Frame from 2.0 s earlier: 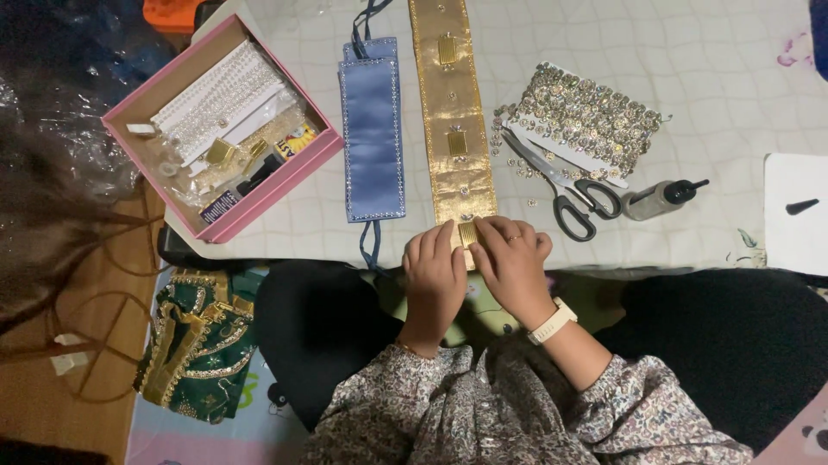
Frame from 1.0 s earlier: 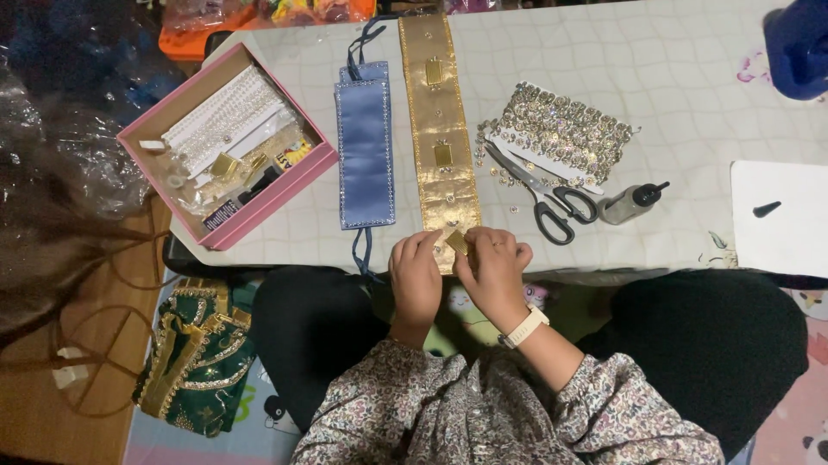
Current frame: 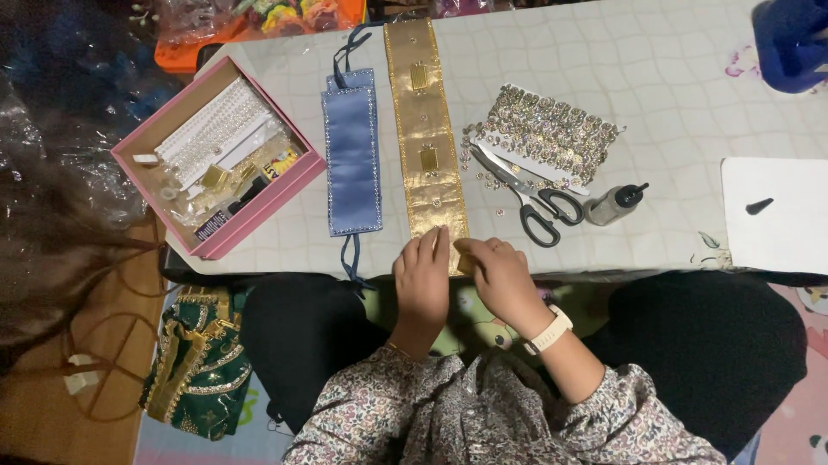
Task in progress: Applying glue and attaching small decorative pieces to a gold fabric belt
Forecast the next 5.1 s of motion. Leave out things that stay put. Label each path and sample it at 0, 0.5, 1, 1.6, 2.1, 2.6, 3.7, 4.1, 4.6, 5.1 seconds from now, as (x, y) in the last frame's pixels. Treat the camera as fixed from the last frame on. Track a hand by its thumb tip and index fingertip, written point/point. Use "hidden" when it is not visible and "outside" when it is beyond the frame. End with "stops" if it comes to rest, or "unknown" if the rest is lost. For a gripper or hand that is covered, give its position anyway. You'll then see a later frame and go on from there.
small gold rectangular decorative piece: (464, 264) hidden hidden hidden hidden (479, 240) hidden hidden hidden hidden
left hand: (442, 256)/(449, 227) (442, 250)/(447, 223) (443, 248)/(446, 224) (437, 246)/(443, 224) (442, 242)/(446, 220) (401, 236)/(405, 220) (415, 228)/(409, 204) (427, 211)/(419, 206) (427, 203)/(420, 215) (435, 235)/(432, 214)
right hand: (474, 263)/(460, 246) (474, 270)/(450, 254) (474, 270)/(451, 254) (472, 270)/(453, 253) (472, 272)/(451, 253) (490, 238)/(478, 231) (467, 224)/(442, 210) (457, 234)/(441, 209) (453, 234)/(439, 207) (450, 235)/(438, 206)

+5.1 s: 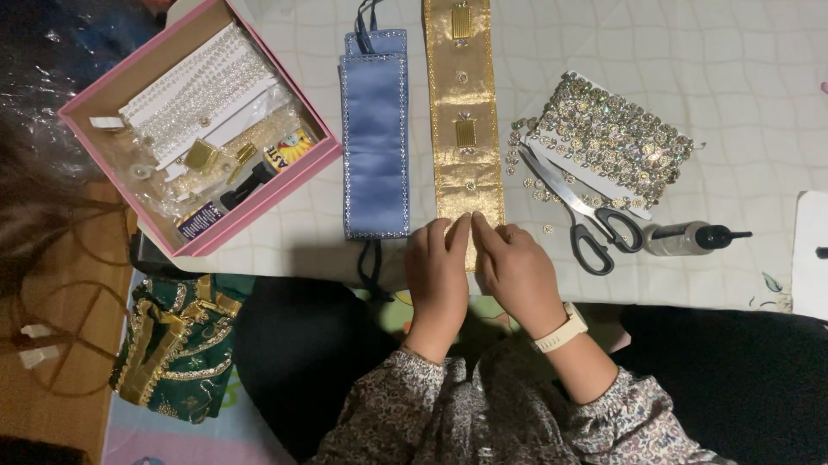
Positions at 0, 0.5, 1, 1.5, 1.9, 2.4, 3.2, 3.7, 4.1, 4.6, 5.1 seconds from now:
small gold rectangular decorative piece: hidden hidden (510, 241) (527, 224) (529, 219) (524, 222) hidden hidden hidden hidden hidden
left hand: (465, 245)/(465, 222) (476, 217)/(462, 217) (441, 240)/(455, 213) (448, 235)/(454, 218) (456, 242)/(455, 226) (459, 247)/(459, 229) (453, 248)/(470, 212) (446, 246)/(464, 205) (450, 228)/(464, 180) (453, 216)/(464, 180) (452, 215)/(465, 182)
right hand: (485, 249)/(473, 213) (485, 248)/(473, 214) (520, 233)/(507, 201) (532, 236)/(543, 197) (530, 232)/(552, 197) (527, 238)/(547, 202) (487, 246)/(470, 215) (493, 246)/(471, 215) (486, 219)/(482, 189) (483, 224)/(479, 184) (479, 181)/(478, 155)

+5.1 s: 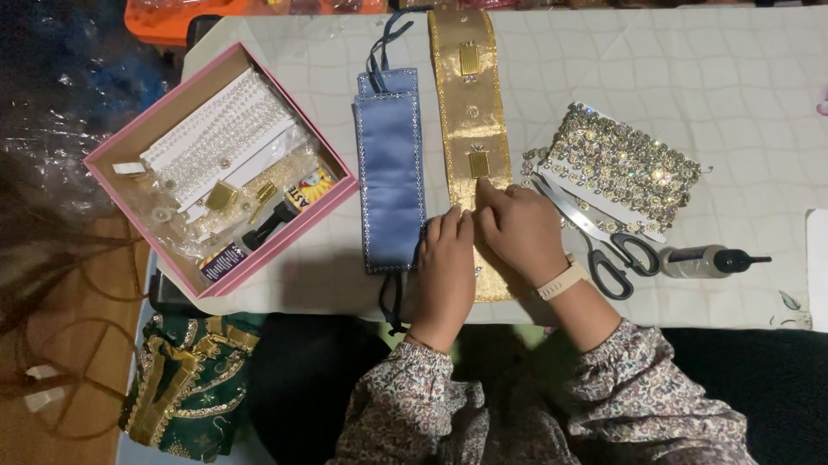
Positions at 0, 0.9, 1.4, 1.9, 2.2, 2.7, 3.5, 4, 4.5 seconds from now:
left hand: (460, 245)/(471, 213) (463, 244)/(475, 215) (463, 244)/(474, 212) (463, 244)/(474, 212) (462, 246)/(475, 215) (457, 256)/(472, 221) (462, 243)/(469, 225) (463, 248)/(471, 220) (465, 261)/(472, 232)
right hand: (485, 211)/(482, 186) (494, 168)/(491, 154) (478, 156)/(475, 147) (482, 160)/(477, 146) (521, 156)/(515, 137) (514, 209)/(509, 189) (474, 190)/(479, 165) (485, 197)/(484, 172) (527, 198)/(520, 177)

